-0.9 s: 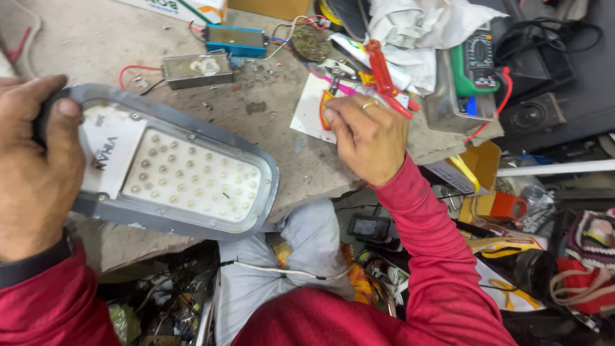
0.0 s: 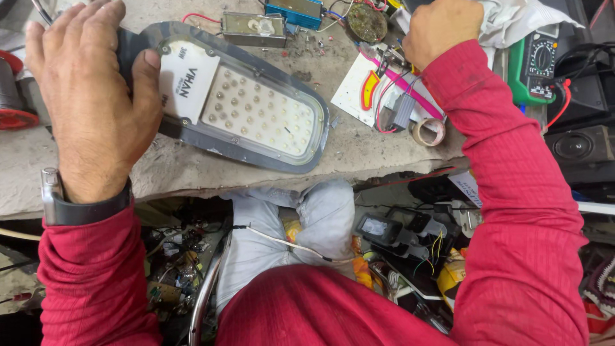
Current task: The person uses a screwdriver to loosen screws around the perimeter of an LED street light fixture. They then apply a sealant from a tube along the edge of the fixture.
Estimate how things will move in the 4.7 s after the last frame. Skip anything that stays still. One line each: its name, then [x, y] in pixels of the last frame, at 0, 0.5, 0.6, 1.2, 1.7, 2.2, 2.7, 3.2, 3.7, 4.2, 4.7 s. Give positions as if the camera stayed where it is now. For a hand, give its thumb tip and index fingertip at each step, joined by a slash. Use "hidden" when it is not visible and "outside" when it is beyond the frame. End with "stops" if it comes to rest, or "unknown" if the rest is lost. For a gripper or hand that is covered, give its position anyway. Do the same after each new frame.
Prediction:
white sealant tube: hidden hidden hidden [396, 48] [353, 58] [336, 39] [334, 21] [333, 13] [352, 27] [343, 32] [343, 31]
small white tube cap: hidden hidden hidden [318, 55] [281, 49] [236, 41] [244, 26] [250, 13] outside outside hidden
left hand: [133, 75]/[114, 32] [260, 62]/[251, 45] [319, 71]/[304, 48] [298, 70]/[300, 58] [270, 84]/[256, 73] [223, 39]/[232, 83] [242, 12]/[236, 31] outside/[220, 16] outside/[165, 4] outside/[161, 5] outside/[156, 3]
right hand: [413, 32]/[429, 32] outside/[550, 2] [585, 9]/[552, 14] [432, 34]/[410, 31] [388, 39]/[359, 38] [375, 39]/[353, 28] [360, 24]/[344, 11] [359, 8]/outside [370, 15]/[360, 18] [338, 31]/[349, 23] [338, 29]/[349, 18]

